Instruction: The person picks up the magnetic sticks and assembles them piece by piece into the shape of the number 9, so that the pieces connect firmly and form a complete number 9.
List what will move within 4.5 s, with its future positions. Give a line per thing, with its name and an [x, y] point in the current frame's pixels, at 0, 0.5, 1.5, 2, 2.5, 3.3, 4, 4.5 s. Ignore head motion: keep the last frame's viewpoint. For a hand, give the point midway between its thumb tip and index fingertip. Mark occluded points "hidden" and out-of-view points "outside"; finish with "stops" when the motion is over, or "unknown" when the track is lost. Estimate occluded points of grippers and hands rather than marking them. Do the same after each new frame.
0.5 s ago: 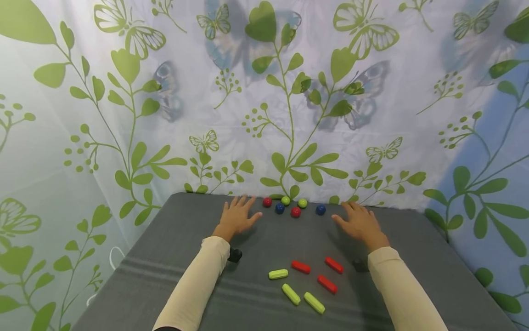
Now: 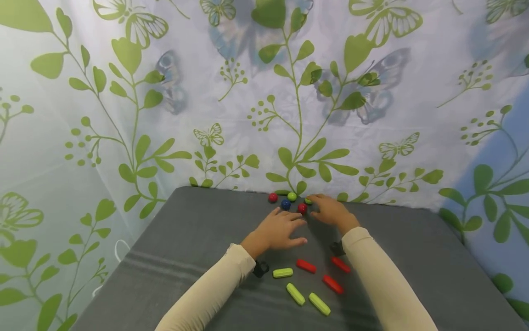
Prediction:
red magnetic ball: [303, 209] [302, 209] [317, 225] stops
red magnetic stick: [306, 266] [307, 266] [300, 226] stops
blue magnetic ball: [285, 205] [285, 205] [285, 205] [285, 205] [286, 205] [286, 205] [284, 216] [286, 219]
left hand: [310, 232] [311, 269] [300, 228] [301, 227] [299, 216] [290, 209] [291, 219] [292, 222]
right hand: [313, 207] [305, 211] [321, 230] [318, 228] stops

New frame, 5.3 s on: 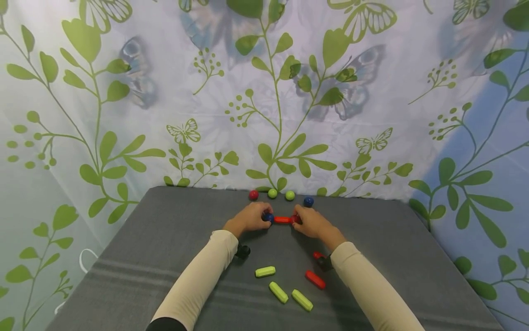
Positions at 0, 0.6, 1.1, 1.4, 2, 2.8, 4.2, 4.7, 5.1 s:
lime green magnetic stick: [265, 271] [265, 271] [265, 271] [266, 271] [265, 239] [266, 226] stops
left hand: [274, 221] [271, 222] [275, 261] [268, 275] [266, 246] [270, 234] [271, 234] [267, 229] [248, 198]
right hand: [297, 222] [284, 214] [284, 219] [285, 220] [285, 220] [284, 220] [273, 218] stops

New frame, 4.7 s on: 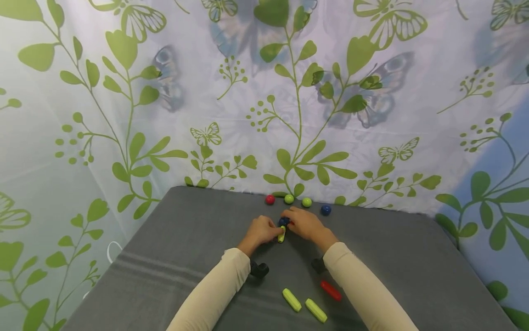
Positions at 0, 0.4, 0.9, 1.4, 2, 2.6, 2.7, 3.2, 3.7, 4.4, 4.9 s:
red magnetic ball: [269, 200] [269, 200] [271, 200] [270, 199] [274, 205] [272, 226] [273, 230] [275, 239] [282, 249] [284, 245] [284, 245]
left hand: [283, 234] [265, 202] [272, 200] [276, 201] [281, 208] [278, 230] [279, 233] [281, 243] [288, 252] stops

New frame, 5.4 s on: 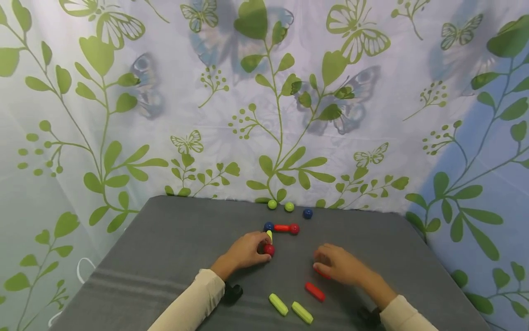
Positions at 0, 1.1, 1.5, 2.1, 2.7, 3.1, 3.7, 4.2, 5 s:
red magnetic stick: [321, 270] [312, 264] [292, 253] [281, 251] stops
left hand: [274, 253] [275, 253] [276, 253] [276, 253] [276, 254] [276, 253] [276, 253] [277, 253] [293, 228]
right hand: [318, 265] [318, 268] [297, 257] [288, 255] [288, 254] [288, 254] [291, 253] [311, 284] [316, 294]

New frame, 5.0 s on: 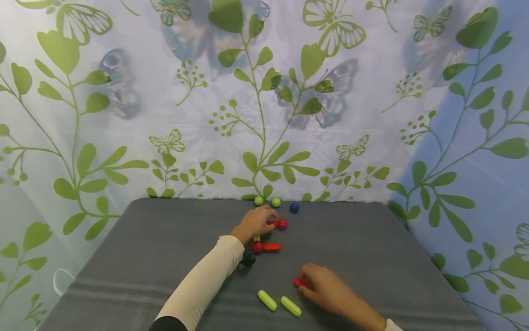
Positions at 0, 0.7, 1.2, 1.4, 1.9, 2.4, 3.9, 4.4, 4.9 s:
red magnetic stick: [300, 283] [296, 276] [291, 233] [289, 230] [286, 230] [283, 234] stops
blue magnetic ball: [294, 208] [294, 208] [294, 208] [294, 208] [294, 208] [294, 208] [292, 208] [296, 213] [302, 238]
left hand: [279, 224] [278, 225] [277, 225] [277, 225] [277, 225] [277, 225] [275, 248] stops
right hand: [303, 288] [301, 279] [295, 237] [292, 233] [288, 232] [286, 234] [297, 209] [299, 215] [303, 240]

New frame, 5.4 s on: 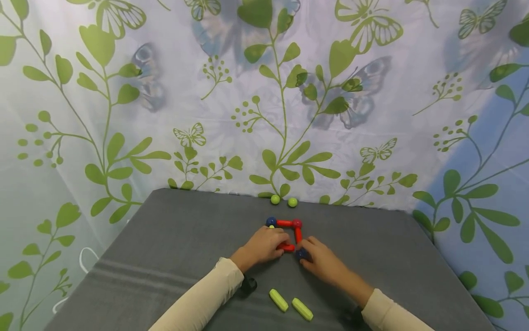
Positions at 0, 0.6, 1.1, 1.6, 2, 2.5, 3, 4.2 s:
right hand: [302, 258] [299, 254] [303, 235] [299, 235] [299, 235] [298, 234] [298, 234] [302, 257]

